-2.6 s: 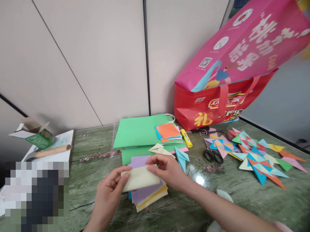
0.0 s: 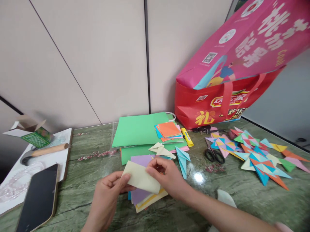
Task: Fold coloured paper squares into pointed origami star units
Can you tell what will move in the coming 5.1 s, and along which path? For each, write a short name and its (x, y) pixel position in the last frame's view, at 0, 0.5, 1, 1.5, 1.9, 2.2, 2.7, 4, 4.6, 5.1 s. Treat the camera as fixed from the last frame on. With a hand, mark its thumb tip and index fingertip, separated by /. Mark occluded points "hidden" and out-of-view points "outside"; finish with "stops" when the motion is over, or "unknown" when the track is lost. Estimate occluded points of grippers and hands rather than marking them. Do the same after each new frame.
pale yellow paper square: (141, 177) (144, 190) (141, 188) (142, 186) (142, 185) (142, 184) (140, 183) (142, 182) (143, 191) (151, 206)
left hand: (132, 175)/(134, 174) (137, 181)/(135, 163) (141, 183)/(141, 191) (139, 182)/(141, 180) (138, 183)/(140, 180) (136, 183)/(139, 180) (135, 180)/(137, 177) (142, 181)/(141, 185) (144, 187)/(145, 179) (143, 186)/(144, 193)
right hand: (147, 168)/(149, 174) (146, 178)/(147, 182) (141, 195)/(141, 165) (142, 187)/(147, 179) (143, 195)/(143, 180) (142, 194)/(147, 181) (144, 187)/(152, 177) (148, 161)/(149, 159) (146, 174)/(145, 166) (145, 188)/(142, 191)

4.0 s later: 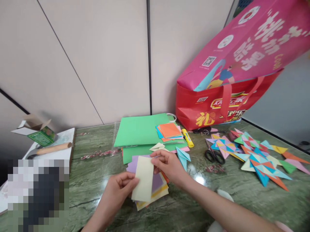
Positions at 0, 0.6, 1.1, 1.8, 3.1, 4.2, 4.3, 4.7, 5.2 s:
pale yellow paper square: (143, 179) (144, 188) (151, 203) (136, 179) (145, 189) (142, 173) (142, 173) (143, 171) (143, 169)
left hand: (143, 178)/(142, 182) (145, 184)/(145, 177) (144, 184)/(145, 190) (128, 169)/(126, 172) (143, 183)/(141, 181) (138, 173)/(142, 180) (138, 172)/(142, 180) (140, 176)/(145, 168) (141, 178)/(144, 171)
right hand: (149, 159)/(150, 158) (147, 172)/(146, 164) (145, 185)/(143, 188) (149, 170)/(147, 168) (148, 169)/(147, 171) (139, 202)/(138, 195) (139, 202)/(138, 197) (144, 183)/(138, 174) (144, 176)/(153, 150)

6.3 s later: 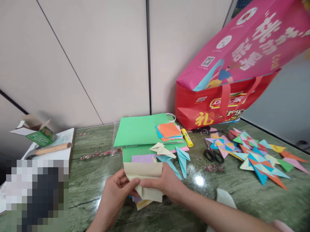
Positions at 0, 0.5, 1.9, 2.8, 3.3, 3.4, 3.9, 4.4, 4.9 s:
left hand: (142, 179)/(140, 171) (141, 179)/(140, 172) (141, 178)/(141, 182) (139, 176)/(142, 180) (141, 177)/(144, 180) (140, 177)/(142, 183) (141, 176)/(143, 184) (144, 180)/(145, 193) (151, 187)/(154, 202)
right hand: (140, 184)/(138, 169) (143, 180)/(141, 169) (144, 183)/(143, 174) (144, 179)/(146, 173) (145, 179)/(149, 174) (145, 179)/(150, 175) (144, 179)/(145, 173) (143, 182)/(148, 178) (143, 181)/(146, 177)

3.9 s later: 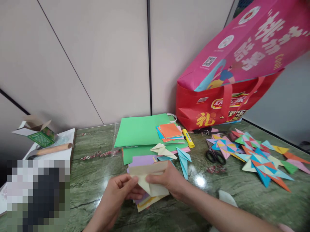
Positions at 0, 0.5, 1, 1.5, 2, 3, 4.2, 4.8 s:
pale yellow paper square: (151, 179) (149, 183) (149, 184) (149, 183) (150, 180) (150, 206) (149, 199) (148, 196)
left hand: (142, 177)/(144, 185) (145, 181)/(146, 194) (152, 188)/(155, 204) (155, 192)/(155, 209) (146, 181)/(146, 193) (143, 190)/(146, 198) (134, 186)/(140, 190) (141, 186)/(143, 194)
right hand: (145, 180)/(146, 174) (144, 183)/(149, 179) (144, 182)/(147, 178) (144, 182)/(142, 175) (144, 176)/(144, 167) (145, 185)/(145, 186) (147, 179)/(146, 180) (149, 182)/(142, 173)

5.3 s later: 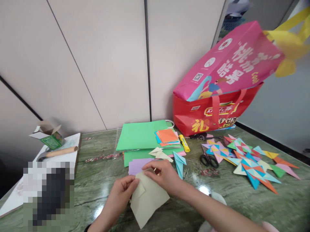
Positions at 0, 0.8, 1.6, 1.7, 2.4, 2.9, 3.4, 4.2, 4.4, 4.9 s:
pale yellow paper square: (147, 198) (144, 200) (143, 203) (143, 204) (144, 198) (145, 199) (144, 202) (146, 206) stops
left hand: (143, 179)/(142, 190) (139, 176)/(142, 182) (138, 179)/(142, 183) (138, 179)/(142, 182) (143, 182)/(145, 194) (144, 182)/(145, 194) (145, 184)/(146, 195) (149, 191)/(147, 202) (149, 192)/(147, 203) (150, 192)/(147, 205)
right hand: (146, 173)/(141, 172) (143, 182)/(141, 179) (140, 184)/(145, 183) (140, 184)/(144, 183) (142, 183)/(148, 176) (142, 183)/(147, 176) (143, 184)/(147, 178) (141, 179)/(143, 182) stops

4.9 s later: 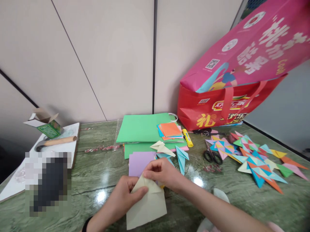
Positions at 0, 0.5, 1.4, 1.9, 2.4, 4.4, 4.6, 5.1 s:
pale yellow paper square: (146, 203) (147, 201) (146, 200) (145, 201) (142, 197) (141, 182) (142, 183) (150, 183)
left hand: (151, 187)/(147, 199) (149, 182)/(147, 194) (150, 187)/(149, 193) (149, 185)/(149, 192) (144, 180)/(144, 186) (132, 165)/(134, 177) (135, 166)/(136, 175) (141, 171)/(139, 180)
right hand: (142, 175)/(144, 178) (143, 171)/(144, 177) (142, 174)/(145, 180) (141, 175)/(145, 181) (144, 174)/(145, 179) (154, 159)/(153, 162) (146, 164)/(147, 162) (148, 165)/(148, 158)

